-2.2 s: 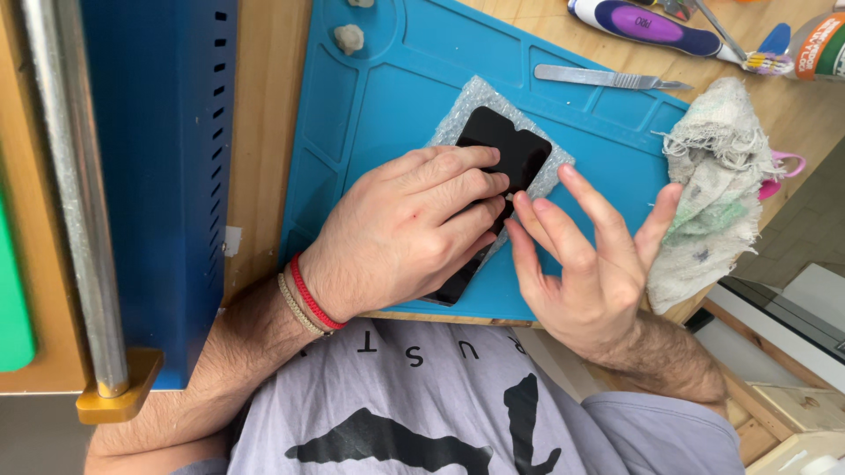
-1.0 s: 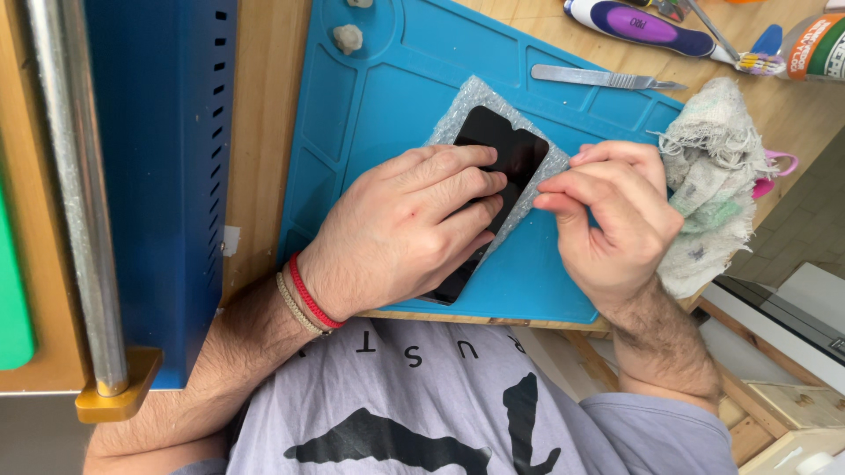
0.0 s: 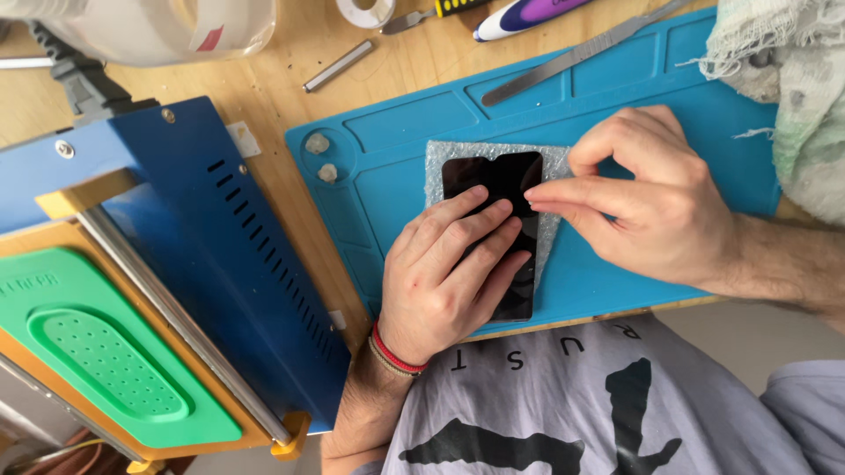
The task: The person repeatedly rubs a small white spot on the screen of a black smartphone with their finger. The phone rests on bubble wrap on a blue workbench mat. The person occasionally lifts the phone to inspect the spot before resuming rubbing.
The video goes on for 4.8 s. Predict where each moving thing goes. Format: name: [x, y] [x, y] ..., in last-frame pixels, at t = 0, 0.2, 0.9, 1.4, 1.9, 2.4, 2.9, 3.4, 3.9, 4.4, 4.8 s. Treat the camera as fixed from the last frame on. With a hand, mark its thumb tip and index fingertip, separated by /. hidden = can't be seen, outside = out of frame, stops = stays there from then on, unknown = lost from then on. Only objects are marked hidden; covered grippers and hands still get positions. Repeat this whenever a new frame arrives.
small white lump of adhesive: hidden hidden hidden hidden hidden [515, 195] hidden hidden hidden hidden [472, 207]
left hand: [524, 248]/[517, 225] [528, 247]/[520, 224] [533, 247]/[525, 225] [530, 249]/[523, 226] [529, 247]/[522, 226] [514, 252]/[508, 227] [485, 262]/[494, 238] [479, 256]/[491, 260] [476, 262]/[484, 256] [474, 262]/[477, 259] [463, 261]/[477, 244]
right hand: [531, 186]/[536, 190] [567, 158]/[537, 188] [525, 260]/[533, 186] [522, 272]/[537, 166] [561, 153]/[551, 182] [547, 220]/[523, 186] [537, 261]/[538, 188] [535, 263]/[531, 192] [514, 174]/[508, 186] [490, 255]/[453, 188] [512, 201]/[487, 159]

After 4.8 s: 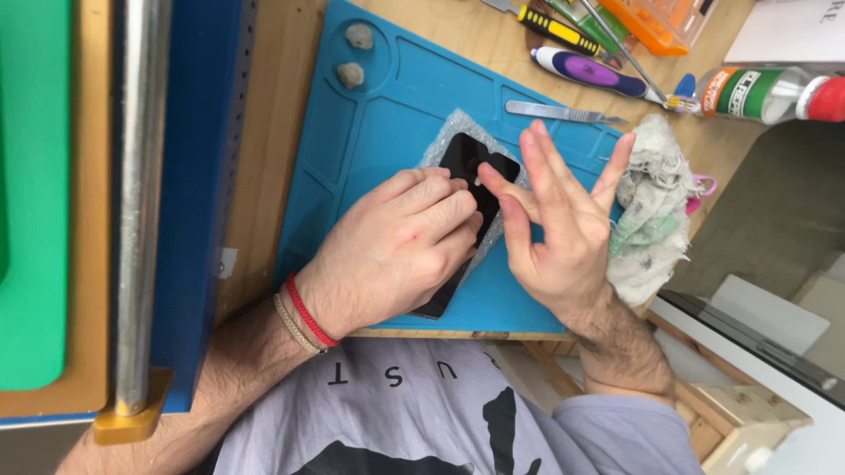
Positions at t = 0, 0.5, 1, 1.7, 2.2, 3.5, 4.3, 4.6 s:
small white lump of adhesive: [478, 181] [507, 178] [502, 185] [498, 186] hidden hidden [508, 193] [506, 191]
left hand: [470, 222]/[475, 214] [489, 233]/[486, 211] [486, 238]/[485, 207] stops
right hand: [514, 190]/[529, 140] [516, 169]/[530, 161] [510, 194]/[524, 177] [504, 172]/[518, 173] [501, 241]/[541, 228] [448, 325]/[530, 242] [508, 208]/[535, 158] [535, 191]/[542, 186]

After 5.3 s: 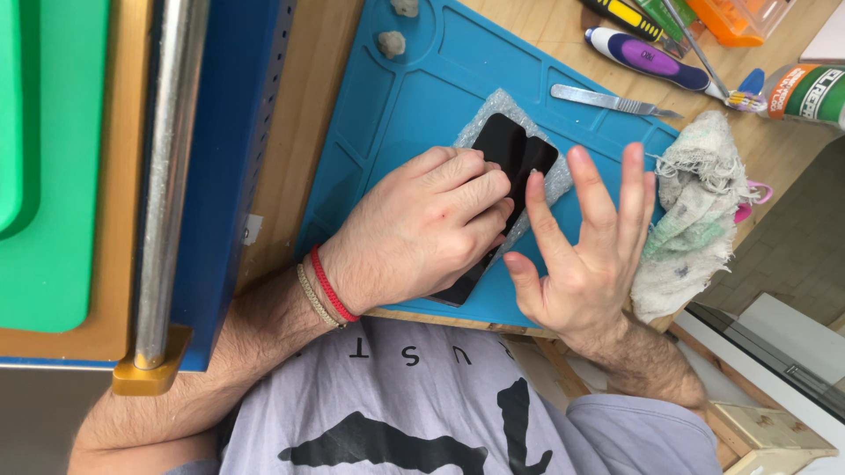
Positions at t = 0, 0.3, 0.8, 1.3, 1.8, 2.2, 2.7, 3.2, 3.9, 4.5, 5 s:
black smartphone screen: [485, 208] [485, 208] [485, 208] [485, 208] [485, 208] [485, 208] [491, 213] [515, 217] [491, 210] [481, 205] [481, 205]
bubble wrap sheet: [491, 194] [491, 194] [491, 194] [491, 194] [491, 194] [491, 194] [499, 206] [520, 213] [496, 201] [487, 197] [487, 197]
small white lump of adhesive: [539, 174] [538, 171] [538, 175] [538, 171] [632, 169] hidden hidden hidden [499, 216] [475, 185] hidden
left hand: [508, 211]/[496, 205] [510, 217]/[498, 204] [512, 225]/[503, 202] [510, 224]/[506, 201] [523, 260]/[514, 211] [543, 283]/[530, 216] [515, 265]/[526, 171] [500, 292]/[504, 161] [475, 248]/[476, 174] [458, 249]/[463, 167] [456, 246]/[461, 168]
right hand: [512, 261]/[527, 179] [500, 272]/[538, 170] [515, 287]/[533, 174] [512, 283]/[533, 173] [624, 165]/[677, 141] [676, 188]/[621, 194] [652, 153]/[627, 149] [605, 158]/[625, 169] [481, 286]/[500, 222] [457, 288]/[480, 175] [440, 285]/[479, 168]

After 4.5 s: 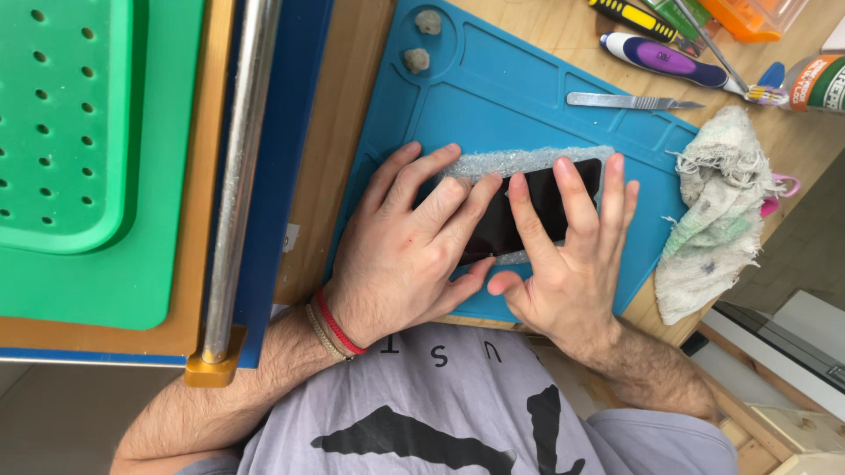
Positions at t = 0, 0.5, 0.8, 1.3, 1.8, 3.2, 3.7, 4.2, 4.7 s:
small white lump of adhesive: [507, 193] hidden hidden hidden [520, 192] [521, 206] [518, 222] [524, 195] [523, 212]
right hand: [493, 293]/[511, 183] [478, 291]/[511, 176] [478, 312]/[510, 176] [486, 308]/[506, 180] [485, 320]/[504, 195] [483, 290]/[504, 195] [485, 348]/[502, 229] [480, 305]/[508, 187] [499, 339]/[509, 222]

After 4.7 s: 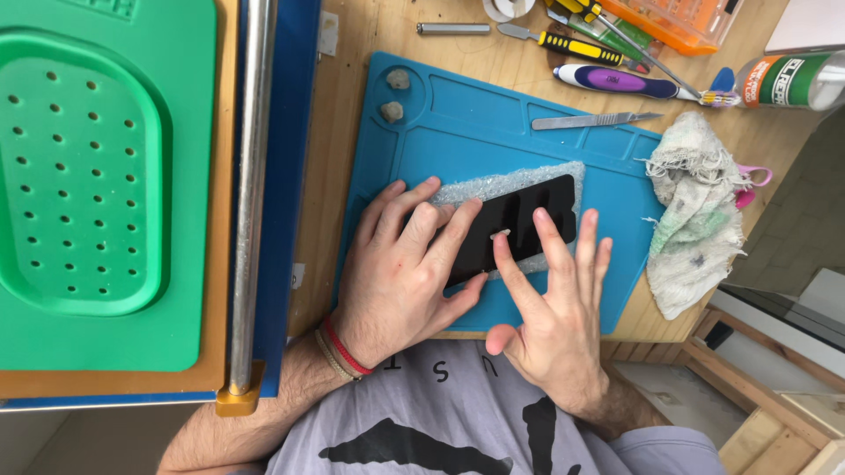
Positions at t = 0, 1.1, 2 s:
right hand: [491, 351]/[492, 241] [491, 306]/[493, 239] [490, 355]/[491, 255]

